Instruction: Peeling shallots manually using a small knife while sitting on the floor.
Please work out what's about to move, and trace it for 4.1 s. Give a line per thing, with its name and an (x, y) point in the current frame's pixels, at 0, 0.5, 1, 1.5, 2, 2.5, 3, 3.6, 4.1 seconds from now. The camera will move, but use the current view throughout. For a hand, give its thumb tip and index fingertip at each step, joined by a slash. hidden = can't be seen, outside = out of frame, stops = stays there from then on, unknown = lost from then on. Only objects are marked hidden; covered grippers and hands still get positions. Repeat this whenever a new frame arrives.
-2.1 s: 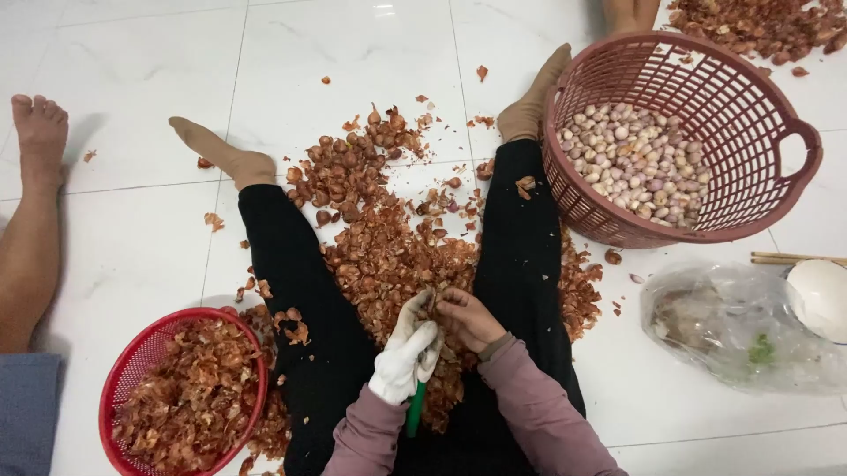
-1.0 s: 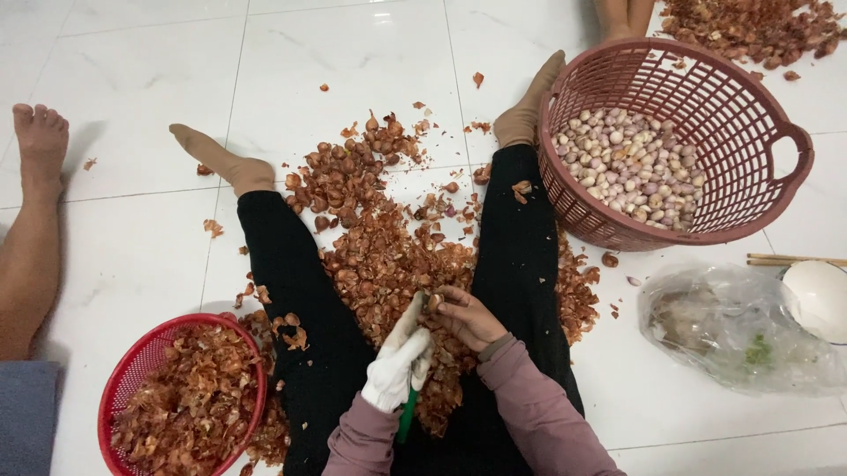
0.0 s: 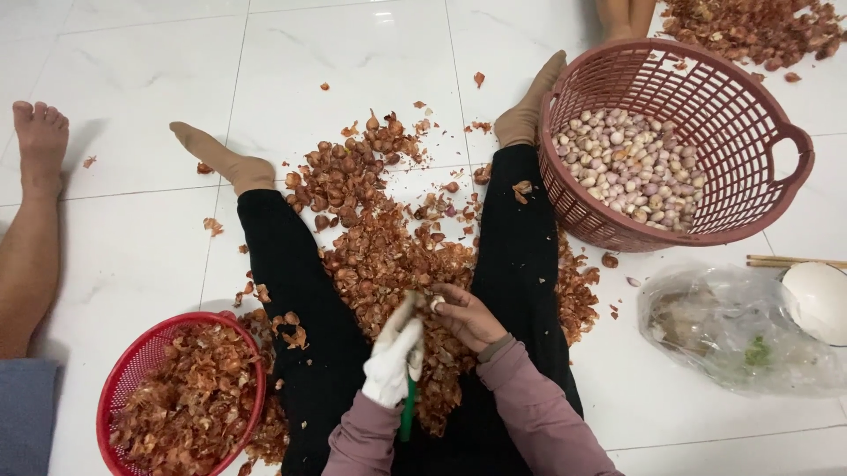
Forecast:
small knife with green handle: (413, 369) (422, 324) (412, 370) (410, 374) (412, 373) (400, 364) (389, 357) (399, 368) (415, 374)
small shallot: hidden hidden hidden hidden hidden hidden hidden (423, 293) (425, 311)
left hand: (414, 325)/(412, 294) (430, 324)/(424, 296) (424, 328)/(424, 296) (413, 328)/(420, 301) (415, 325)/(421, 295) (396, 316)/(389, 290) (383, 307)/(373, 288) (410, 322)/(394, 290) (424, 329)/(419, 303)
right hand: (440, 308)/(432, 286) (437, 315)/(431, 299) (440, 307)/(433, 291) (440, 308)/(432, 292) (442, 304)/(434, 290) (441, 306)/(433, 281) (444, 265)/(444, 263) (425, 299)/(425, 284) (431, 312)/(427, 310)

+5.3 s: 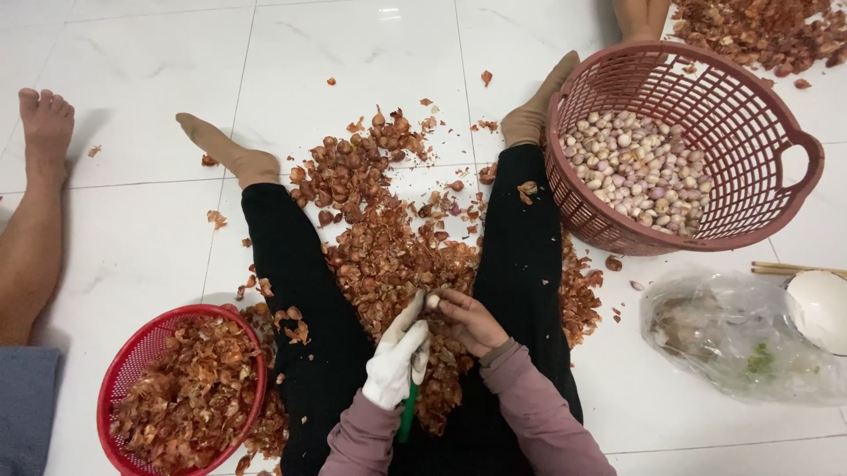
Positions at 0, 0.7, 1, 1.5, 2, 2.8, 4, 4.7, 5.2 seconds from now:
small knife with green handle: (416, 372) (415, 374) (411, 372) (416, 373) (414, 367) (381, 360) (399, 366) (429, 371) (423, 368)
left hand: (419, 327)/(421, 295) (418, 328)/(420, 297) (420, 329)/(412, 289) (421, 329)/(421, 300) (428, 332)/(423, 298) (371, 310)/(362, 285) (389, 311)/(398, 329) (431, 317)/(427, 298) (409, 308)/(421, 326)
right hand: (445, 306)/(435, 291) (439, 308)/(431, 285) (439, 309)/(431, 291) (437, 311)/(429, 292) (437, 312)/(431, 296) (435, 280)/(435, 275) (442, 313)/(434, 296) (433, 302)/(438, 305) (432, 315)/(432, 317)

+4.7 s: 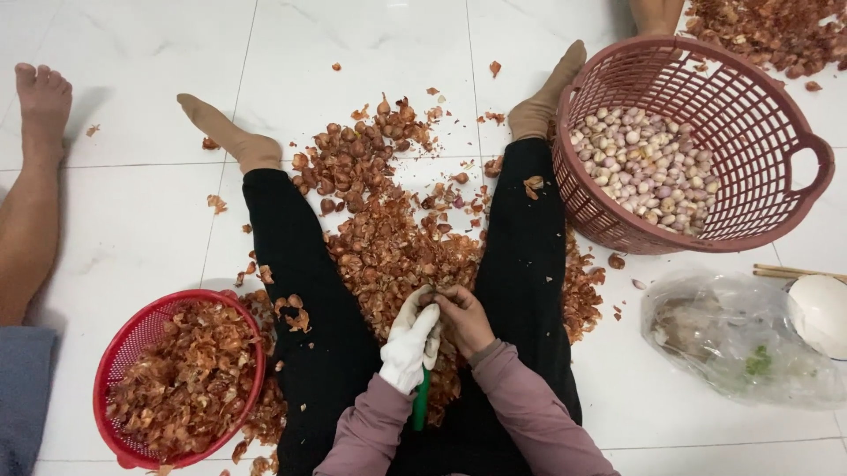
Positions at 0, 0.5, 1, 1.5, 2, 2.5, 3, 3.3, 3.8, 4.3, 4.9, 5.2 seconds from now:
small knife with green handle: (427, 362) (421, 359) (419, 362) (414, 361) (407, 355) (414, 355) (416, 352) (401, 354) (404, 356) (408, 358) (411, 357) (405, 361)
left hand: (431, 308)/(427, 290) (409, 299)/(421, 317) (436, 323)/(429, 285) (413, 308)/(410, 299) (414, 302)/(408, 296) (427, 316)/(424, 287) (429, 313)/(422, 283) (405, 304)/(387, 277) (413, 304)/(403, 284) (423, 317)/(418, 280) (431, 324)/(425, 281) (413, 314)/(402, 279)
right hand: (433, 293)/(439, 297) (432, 307)/(432, 308) (447, 297)/(447, 285) (442, 303)/(440, 291) (433, 304)/(428, 289) (450, 294)/(442, 276) (443, 297)/(437, 281) (438, 299)/(433, 280) (441, 295)/(440, 272) (443, 298)/(442, 269) (443, 299)/(433, 281) (447, 297)/(439, 280)

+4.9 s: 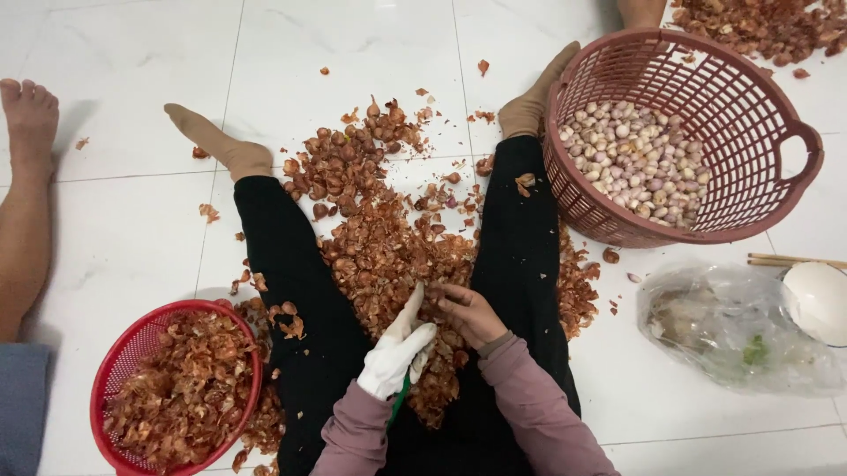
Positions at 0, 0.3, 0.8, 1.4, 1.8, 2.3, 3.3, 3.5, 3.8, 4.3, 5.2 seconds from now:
small knife with green handle: (410, 362) (405, 367) (411, 364) (408, 365) (413, 368) (429, 368) (422, 370) (419, 371) (412, 370) (415, 373) (407, 375)
left hand: (429, 329)/(423, 286) (411, 320)/(400, 285) (407, 307)/(407, 301) (414, 315)/(407, 287) (415, 317)/(414, 289) (439, 326)/(425, 289) (436, 330)/(429, 289) (429, 329)/(429, 293) (416, 323)/(419, 294) stops
right hand: (441, 304)/(432, 286) (445, 302)/(438, 285) (427, 313)/(425, 303) (447, 308)/(446, 283) (444, 310)/(442, 281) (446, 302)/(446, 292) stops

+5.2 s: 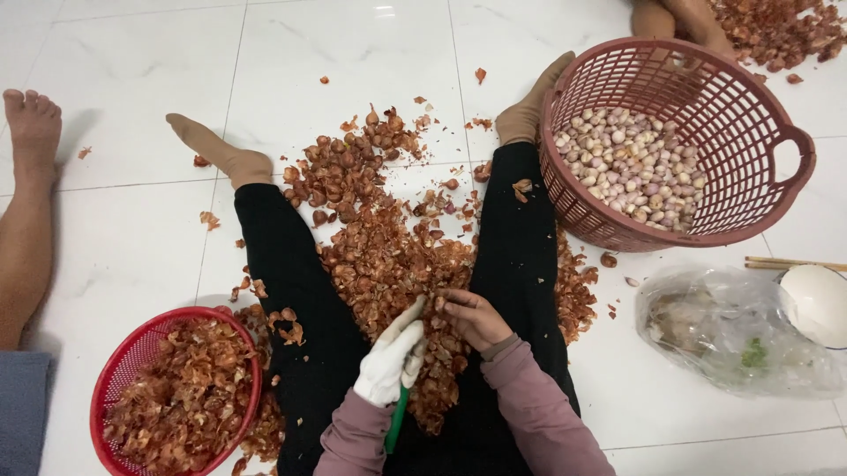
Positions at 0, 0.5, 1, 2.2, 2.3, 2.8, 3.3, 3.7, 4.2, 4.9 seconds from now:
left hand: (415, 327)/(420, 301) (412, 324)/(418, 299) (410, 322)/(411, 297) (413, 322)/(408, 293) (428, 335)/(427, 295) (423, 331)/(416, 292) (431, 331)/(430, 296) (410, 319)/(405, 293) (425, 328)/(422, 292) (390, 315)/(388, 292)
right hand: (450, 307)/(438, 291) (450, 307)/(441, 293) (451, 305)/(447, 290) (444, 311)/(433, 289) (441, 312)/(433, 287) (444, 310)/(435, 287) (443, 308)/(438, 289) (446, 307)/(441, 285) (445, 306)/(440, 286) (444, 320)/(434, 311)

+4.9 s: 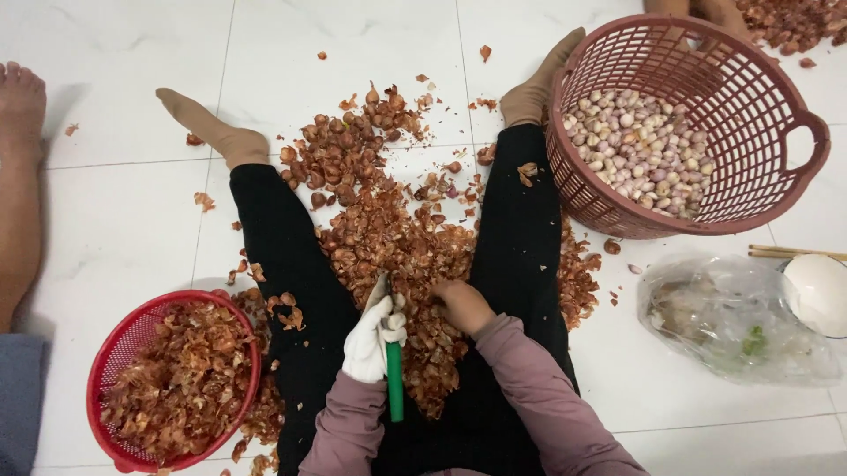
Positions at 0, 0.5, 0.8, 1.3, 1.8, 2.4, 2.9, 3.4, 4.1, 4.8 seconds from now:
small knife with green handle: (393, 348) (427, 317) (415, 360) (413, 364) (408, 358) (392, 348) (392, 354) (408, 361) (412, 361) (395, 352)
small shallot: hidden hidden hidden hidden hidden hidden (432, 279) (432, 292) stops
left hand: (386, 301)/(383, 278) (434, 316)/(426, 289) (414, 300)/(415, 298) (421, 313)/(420, 284) (412, 308)/(407, 279) (384, 297)/(378, 280) (391, 304)/(376, 276) (425, 324)/(418, 284) (418, 305)/(418, 302) (396, 305)/(384, 273)
right hand: (439, 307)/(429, 297) (437, 298)/(437, 290) (422, 305)/(423, 294) (437, 293)/(438, 280) (438, 295)/(432, 275) (488, 235)/(490, 207) (430, 293)/(424, 268) (441, 301)/(434, 283) (429, 300)/(429, 300) (437, 303)/(428, 277)

